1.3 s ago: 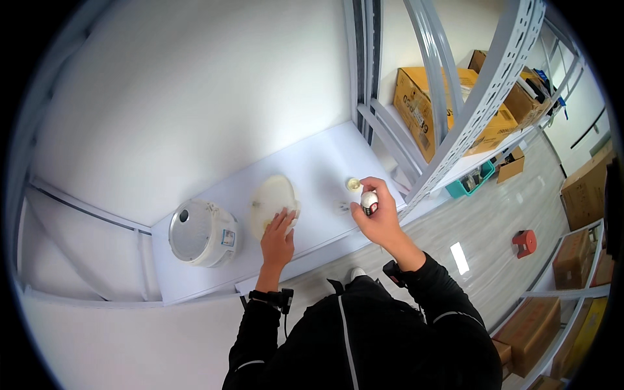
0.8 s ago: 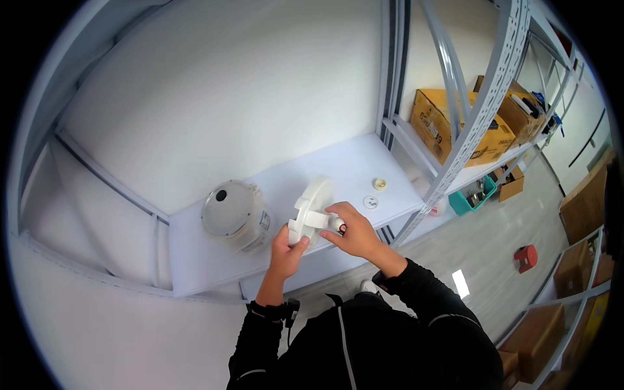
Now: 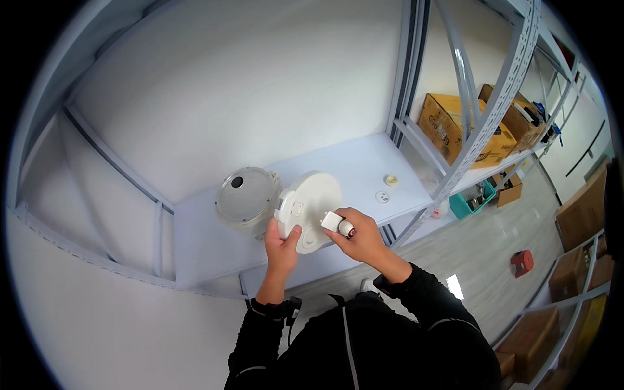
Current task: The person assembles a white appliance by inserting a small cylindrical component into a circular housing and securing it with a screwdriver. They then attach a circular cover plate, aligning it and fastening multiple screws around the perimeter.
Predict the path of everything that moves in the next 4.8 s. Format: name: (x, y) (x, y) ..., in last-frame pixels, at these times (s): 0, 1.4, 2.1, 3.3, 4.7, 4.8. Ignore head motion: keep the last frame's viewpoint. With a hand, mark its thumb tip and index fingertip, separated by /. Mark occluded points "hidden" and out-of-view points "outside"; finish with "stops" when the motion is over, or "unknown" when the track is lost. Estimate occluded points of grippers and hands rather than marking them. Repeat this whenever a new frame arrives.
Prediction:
screwdriver with stars-and-stripes handle: (346, 229) (366, 214) (368, 194) (378, 151) (285, 174) (284, 173)
round white plastic cover: (309, 212) (333, 203) (338, 187) (345, 173) stops
left hand: (298, 225)/(290, 213) (337, 231)/(344, 230) (345, 212)/(352, 212) (336, 194)/(339, 187) (274, 207)/(271, 202) (274, 207)/(271, 202)
right hand: (326, 233)/(333, 215) (367, 217)/(364, 213) (366, 198)/(366, 193) (374, 160)/(370, 138) (276, 185)/(289, 153) (275, 185)/(288, 153)

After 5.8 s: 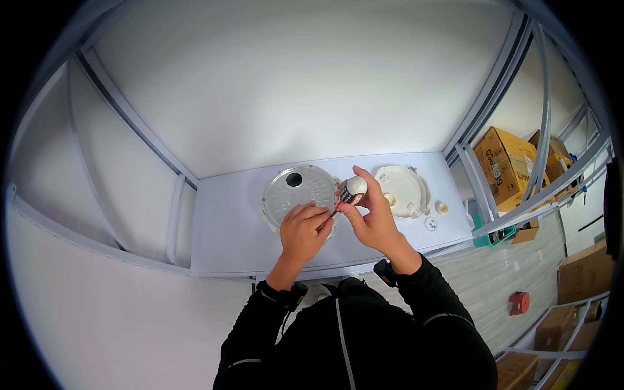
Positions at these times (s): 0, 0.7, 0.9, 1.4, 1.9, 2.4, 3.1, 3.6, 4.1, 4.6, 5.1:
screwdriver with stars-and-stripes handle: (349, 194) (340, 189) (342, 189) (339, 198) (343, 206) (340, 201) (340, 202) (339, 200) (339, 188) (331, 187) (324, 187)
left hand: (330, 219)/(329, 213) (332, 219)/(329, 215) (329, 220)/(329, 216) (327, 230)/(326, 227) (327, 229)/(325, 228) (328, 228)/(325, 228) (327, 228)/(323, 226) stops
right hand: (341, 206)/(353, 167) (333, 199)/(340, 165) (341, 194)/(343, 164) (338, 206)/(340, 180) (343, 208)/(342, 183) (342, 205)/(345, 179) (343, 213)/(346, 183) (340, 209)/(344, 175) (340, 194)/(341, 156) (331, 197)/(331, 159) (328, 202)/(323, 166)

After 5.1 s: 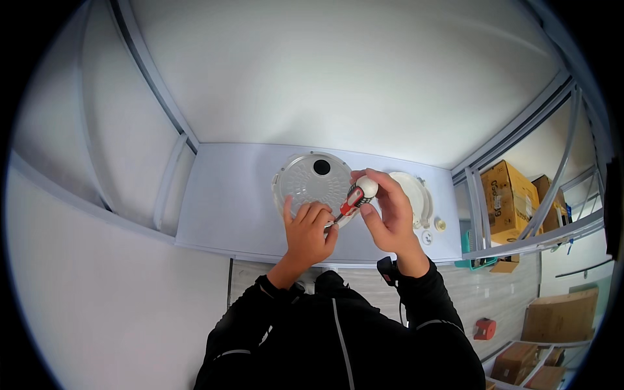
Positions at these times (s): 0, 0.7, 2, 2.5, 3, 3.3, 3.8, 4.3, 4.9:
screwdriver with stars-and-stripes handle: (357, 196) (357, 202) (359, 197) (368, 193) (384, 187) (383, 187) (365, 198) (360, 202) (355, 201)
left hand: (334, 226)/(330, 221) (333, 225)/(332, 218) (332, 227)/(328, 219) (332, 223)/(328, 215) (315, 226)/(311, 209) (297, 226)/(292, 213) (337, 228)/(327, 221) (327, 230)/(325, 224) (327, 229)/(325, 223)
right hand: (356, 211)/(362, 174) (355, 211)/(359, 182) (356, 210)/(368, 168) (367, 202)/(379, 169) (382, 198)/(404, 166) (381, 197)/(403, 164) (360, 210)/(380, 175) (352, 215)/(369, 182) (351, 214)/(361, 180)

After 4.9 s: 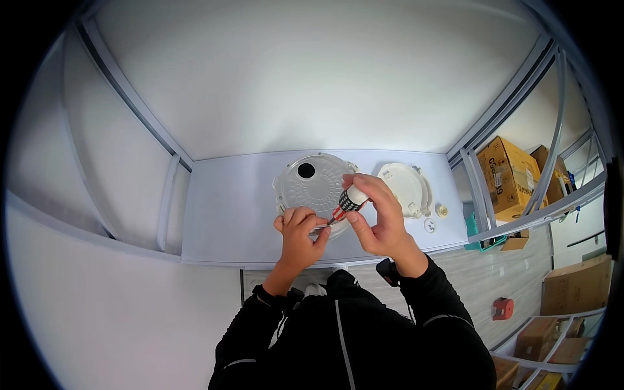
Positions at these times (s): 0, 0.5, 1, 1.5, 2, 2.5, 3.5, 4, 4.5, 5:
screwdriver with stars-and-stripes handle: (348, 202) (347, 198) (347, 203) (346, 206) (347, 206) (345, 204) (340, 199) stops
right hand: (346, 215)/(351, 181) (343, 210)/(350, 178) (344, 215)/(344, 183) (343, 221)/(345, 193) (342, 221)/(345, 192) (339, 218)/(344, 179) (331, 214)/(336, 174) (335, 205)/(335, 166) (338, 205)/(333, 168) (326, 212)/(327, 174)

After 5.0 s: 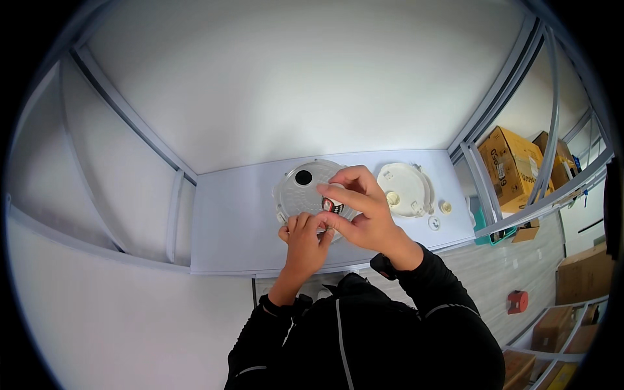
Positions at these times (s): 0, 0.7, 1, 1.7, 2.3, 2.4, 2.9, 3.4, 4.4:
screwdriver with stars-and-stripes handle: (332, 202) (328, 200) (331, 201) (331, 196) (328, 198) (331, 197) (344, 188) (357, 190) (428, 187)
white cylindrical appliance with metal top plate: (315, 198) (316, 198) (315, 198) (315, 198) (314, 198) (315, 198) (314, 198) (314, 201) (328, 201)
left hand: (331, 232)/(324, 226) (331, 233)/(323, 226) (331, 233)/(323, 226) (331, 232)/(324, 227) (332, 232)/(323, 228) (332, 231)/(323, 228) (330, 230)/(325, 224) (307, 236)/(300, 222) (364, 229)/(351, 229)
right hand: (323, 217)/(320, 181) (324, 215)/(320, 178) (326, 216)/(320, 181) (327, 212)/(324, 171) (323, 210)/(322, 167) (328, 209)/(327, 168) (338, 202)/(345, 165) (350, 200)/(363, 165) (426, 193)/(462, 165)

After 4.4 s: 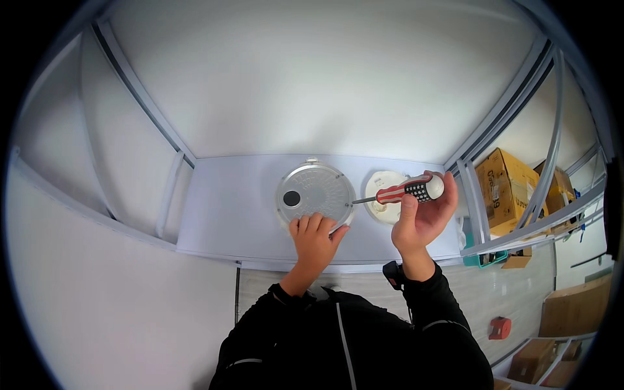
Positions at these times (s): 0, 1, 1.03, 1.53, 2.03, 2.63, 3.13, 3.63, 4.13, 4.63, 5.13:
screwdriver with stars-and-stripes handle: (408, 191) (394, 205) (392, 205) (386, 205) (374, 214) (369, 217) (367, 217) (358, 216) (349, 216) (349, 216) (357, 217)
left hand: (346, 230)/(332, 227) (333, 235)/(326, 229) (336, 234)/(330, 229) (331, 238)/(331, 232) (332, 239)/(333, 233) (334, 240)/(333, 234) (333, 240)/(333, 233) (334, 240)/(332, 233) (337, 239)/(334, 233) stops
right hand: (405, 197)/(445, 174) (387, 214)/(409, 180) (385, 215)/(406, 181) (377, 215)/(393, 179) (366, 224)/(379, 189) (364, 227)/(373, 192) (361, 228)/(369, 192) (359, 222)/(354, 190) (349, 225)/(343, 194) (348, 226)/(343, 196) (346, 223)/(346, 191)

